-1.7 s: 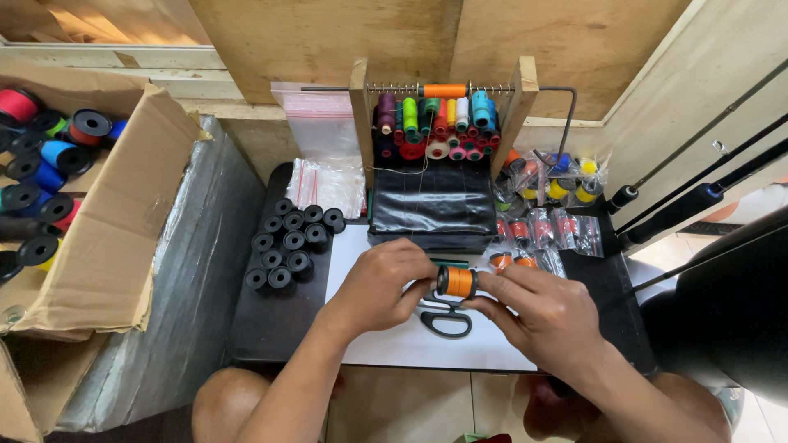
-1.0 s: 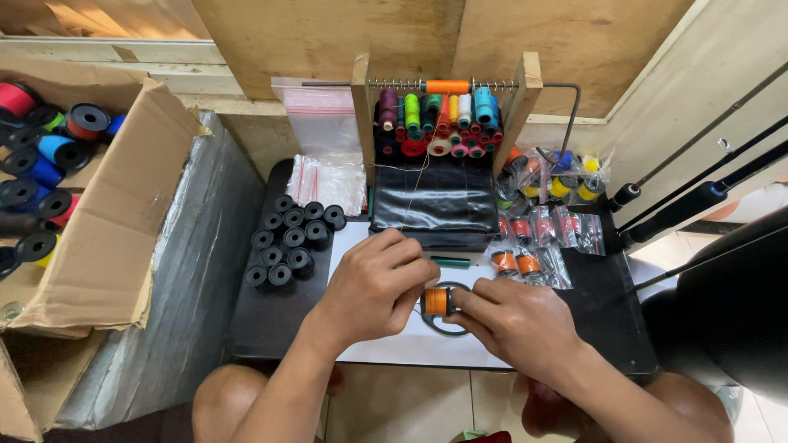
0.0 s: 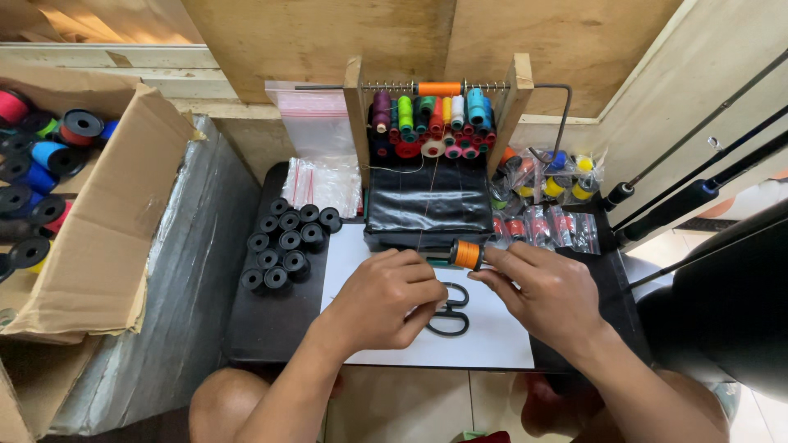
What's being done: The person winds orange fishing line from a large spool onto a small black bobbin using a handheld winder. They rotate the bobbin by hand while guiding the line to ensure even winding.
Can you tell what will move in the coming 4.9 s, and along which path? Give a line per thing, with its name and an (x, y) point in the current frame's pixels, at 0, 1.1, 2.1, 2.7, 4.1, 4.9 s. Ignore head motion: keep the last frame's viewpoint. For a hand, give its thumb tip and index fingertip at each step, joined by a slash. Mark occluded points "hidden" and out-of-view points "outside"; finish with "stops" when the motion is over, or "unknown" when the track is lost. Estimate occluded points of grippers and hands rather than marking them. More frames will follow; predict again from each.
small black bobbin with orange line: (467, 255) (458, 267) (455, 282) (454, 267) (436, 308) (450, 278)
left hand: (436, 297)/(436, 307) (432, 298)/(432, 305) (427, 282)/(429, 280) (432, 291)/(432, 301) (409, 259)/(413, 268) (435, 299)/(430, 312)
right hand: (480, 272)/(483, 258) (470, 286)/(478, 265) (469, 302)/(476, 284) (468, 283)/(469, 269) (451, 324)/(455, 304) (466, 292)/(463, 278)

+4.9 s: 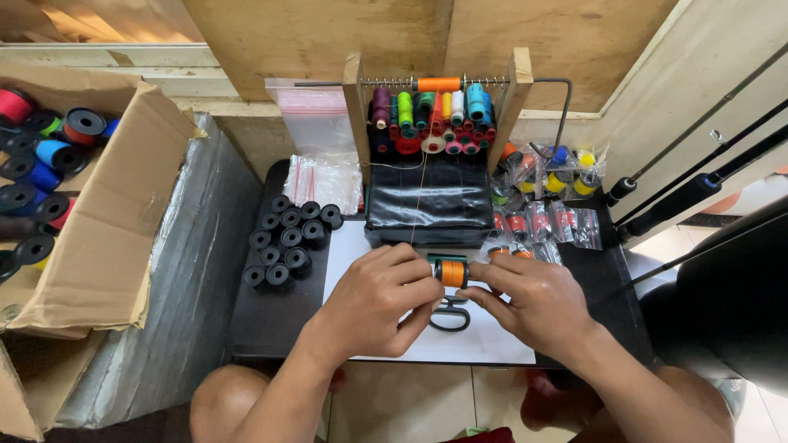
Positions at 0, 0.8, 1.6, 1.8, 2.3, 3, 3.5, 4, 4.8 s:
small black bobbin with orange line: (451, 273) (461, 264) (435, 308) (452, 284) (450, 271) (452, 293) (464, 255) (432, 308) (454, 265)
left hand: (435, 295)/(430, 307) (435, 287)/(434, 292) (422, 260)/(422, 268) (425, 269)/(428, 279) (437, 290)/(435, 303) (429, 268)/(432, 273) (441, 293)/(439, 306) (415, 257)/(420, 266) (442, 293)/(439, 304)
right hand: (467, 287)/(464, 274) (471, 286)/(482, 269) (452, 318)/(447, 303) (468, 298)/(466, 284) (466, 284)/(462, 269) (464, 315)/(469, 291) (476, 272)/(475, 257) (445, 327)/(452, 307) (469, 279)/(467, 267)

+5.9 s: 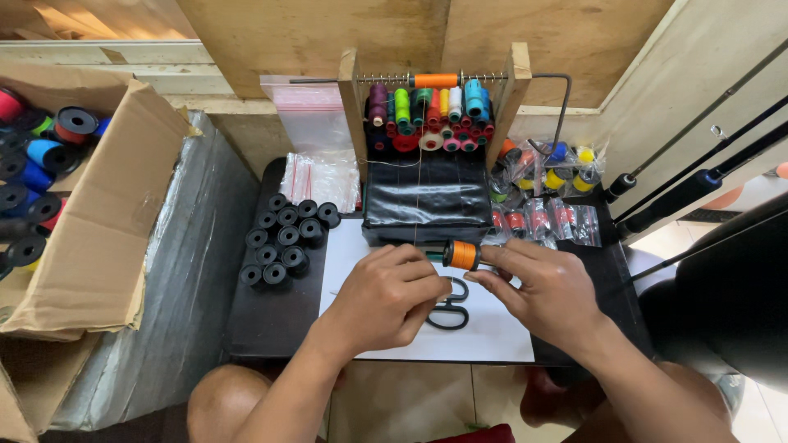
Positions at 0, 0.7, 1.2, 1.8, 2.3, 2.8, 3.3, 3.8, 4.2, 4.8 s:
small black bobbin with orange line: (462, 255) (435, 304) (470, 251) (428, 308) (455, 264) (442, 279) (429, 305) (462, 247) (433, 292) (441, 292)
left hand: (436, 288)/(437, 301) (430, 262)/(433, 268) (435, 290)/(436, 293) (412, 255)/(416, 264) (432, 285)/(433, 292) (434, 283)/(434, 291) (408, 257)/(414, 263) (434, 294)/(438, 299) (424, 271)/(422, 278) (418, 270)/(425, 274)
right hand: (475, 272)/(475, 258) (454, 315)/(448, 301) (478, 273)/(488, 257) (442, 324)/(455, 306) (471, 278)/(473, 263) (457, 288)/(455, 278) (442, 312)/(453, 300) (471, 264)/(486, 255) (444, 302)/(457, 294) (455, 304)/(462, 288)

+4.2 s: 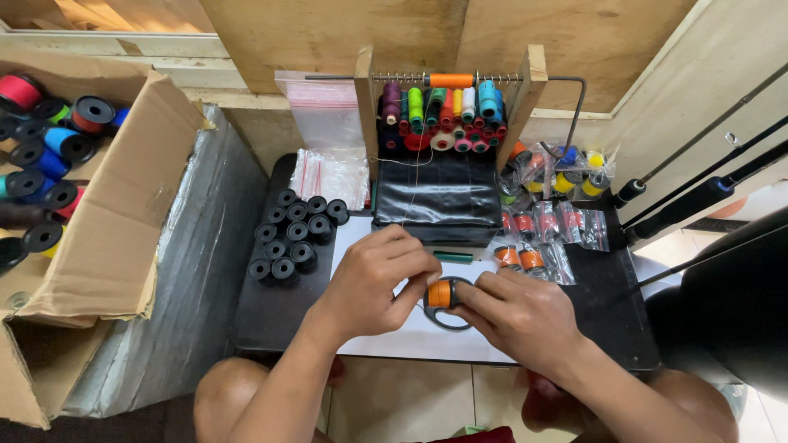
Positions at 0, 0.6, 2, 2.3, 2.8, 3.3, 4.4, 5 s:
left hand: (433, 271)/(431, 278) (426, 270)/(433, 274) (421, 262)/(424, 270) (426, 265)/(430, 270) (443, 293)/(439, 302) (424, 263)/(425, 272) (432, 274)/(442, 276) (433, 278)/(437, 284)
right hand: (451, 303)/(464, 295) (464, 305)/(471, 290) (444, 316)/(459, 304) (465, 305)/(477, 289) (471, 285)/(462, 275) (450, 307)/(460, 301) (443, 317)/(459, 286) (451, 306)/(459, 293)

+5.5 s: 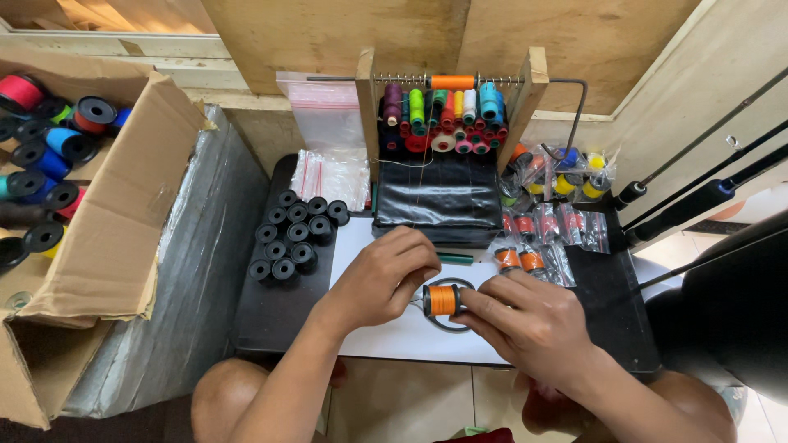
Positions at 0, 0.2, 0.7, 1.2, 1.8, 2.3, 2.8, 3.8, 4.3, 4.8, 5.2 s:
small black bobbin with orange line: (441, 300) (467, 261) (444, 289) (442, 298) (447, 285) (458, 284) (447, 295) (453, 282) (442, 296) (465, 261) (448, 284)
left hand: (429, 266)/(432, 274) (441, 282)/(444, 286) (433, 273)/(436, 282) (424, 266)/(429, 274) (436, 279)/(432, 284) (430, 286)/(430, 290) (434, 283)/(435, 292) (436, 279)/(433, 284) (422, 263)/(424, 274) (436, 292)/(440, 295) (433, 279)/(431, 284)
right hand: (458, 310)/(464, 297) (479, 278)/(490, 262) (454, 300)/(465, 288) (456, 309)/(465, 297) (458, 297)/(470, 285) (470, 296)/(482, 284) (460, 303)/(469, 295) (464, 292)/(477, 285) (457, 304)/(467, 298) (480, 273)/(484, 264) (460, 292)/(469, 285)

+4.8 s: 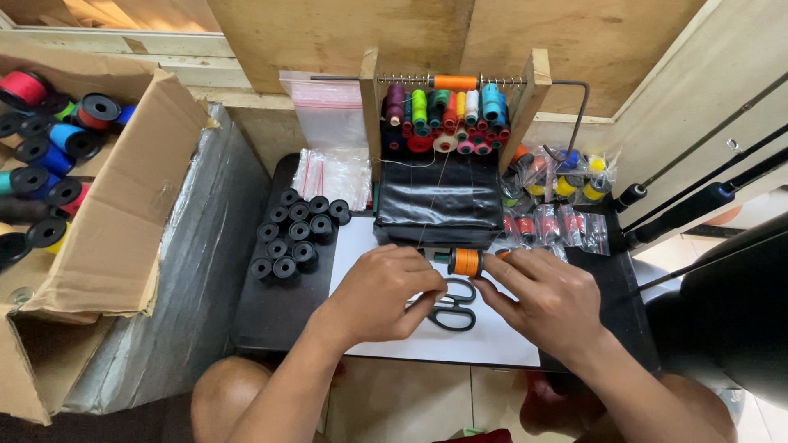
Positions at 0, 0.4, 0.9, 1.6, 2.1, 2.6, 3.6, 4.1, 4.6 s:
small black bobbin with orange line: (465, 262) (448, 285) (442, 294) (474, 253) (438, 305) (468, 257) (476, 272) (450, 321) (445, 376)
left hand: (436, 293)/(440, 295) (434, 279)/(431, 285) (426, 263)/(428, 274) (442, 293)/(445, 297) (426, 260)/(428, 269) (447, 295)/(446, 295) (447, 305)/(453, 307) (452, 318)/(452, 327) (445, 319)/(442, 322)
right hand: (480, 274)/(485, 265) (460, 293)/(469, 285) (455, 303)/(464, 294) (487, 268)/(492, 256) (452, 314)/(460, 302) (476, 271)/(489, 261) (488, 289)/(494, 274) (470, 333)/(470, 321) (459, 394)/(476, 375)

